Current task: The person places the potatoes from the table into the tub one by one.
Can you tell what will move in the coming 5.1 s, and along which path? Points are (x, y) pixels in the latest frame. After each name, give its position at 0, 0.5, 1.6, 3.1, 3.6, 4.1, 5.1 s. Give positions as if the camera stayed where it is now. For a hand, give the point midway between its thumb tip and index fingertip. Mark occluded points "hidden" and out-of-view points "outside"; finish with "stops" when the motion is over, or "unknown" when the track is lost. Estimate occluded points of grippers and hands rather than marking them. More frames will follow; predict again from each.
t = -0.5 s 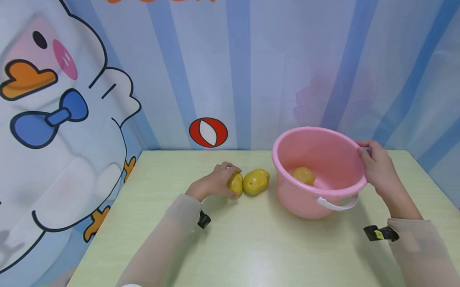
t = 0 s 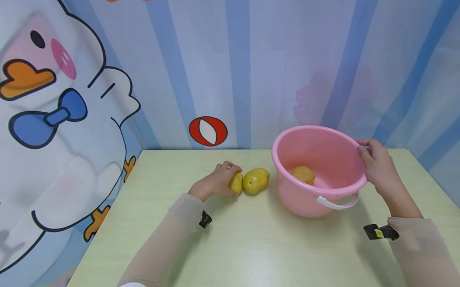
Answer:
yellow speckled potato: (235, 183) (234, 182) (231, 175) (239, 156) (242, 150) (250, 145) (271, 142)
left hand: (239, 180) (238, 180) (235, 172) (243, 156) (246, 150) (253, 144) (273, 143)

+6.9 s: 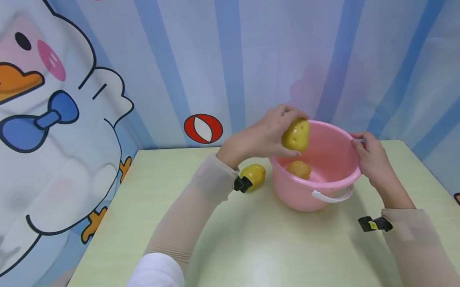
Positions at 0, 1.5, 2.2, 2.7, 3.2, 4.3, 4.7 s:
yellow speckled potato: (296, 136) (290, 169) stops
left hand: (297, 138) (286, 138) (280, 136) (272, 136) (267, 136) (261, 145) (259, 149)

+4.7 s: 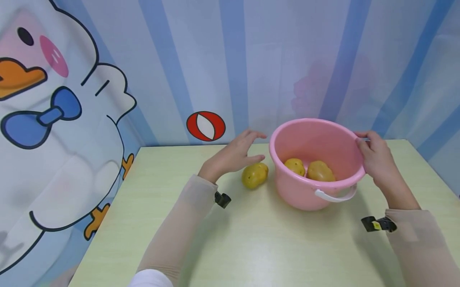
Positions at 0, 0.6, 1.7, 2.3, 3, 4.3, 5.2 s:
left hand: (262, 147) (260, 154) (260, 165) (261, 167) stops

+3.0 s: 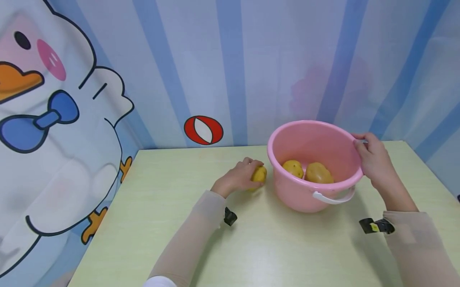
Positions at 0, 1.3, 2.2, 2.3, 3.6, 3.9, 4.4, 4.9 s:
yellow oval potato: (255, 177) (256, 176) (255, 173) (255, 173) (253, 161) (252, 157) (252, 152) (253, 149)
left hand: (261, 172) (260, 173) (259, 170) (258, 170) (255, 158) (255, 155) (254, 151) (255, 148)

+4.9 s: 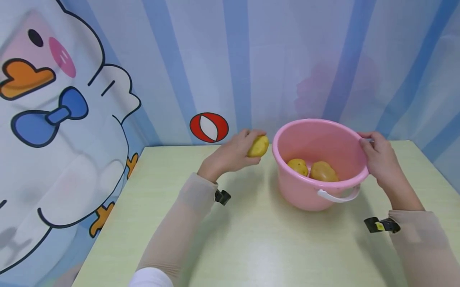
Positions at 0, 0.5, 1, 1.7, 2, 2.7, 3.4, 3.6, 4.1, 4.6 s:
yellow oval potato: (258, 147) (260, 144) (263, 141) (270, 134) (275, 131) (290, 127) (307, 129) (310, 130) (317, 133) (321, 136)
left hand: (259, 146) (261, 142) (265, 140) (272, 134) (278, 132) (290, 129) (307, 130) (310, 132) (316, 134) (320, 137)

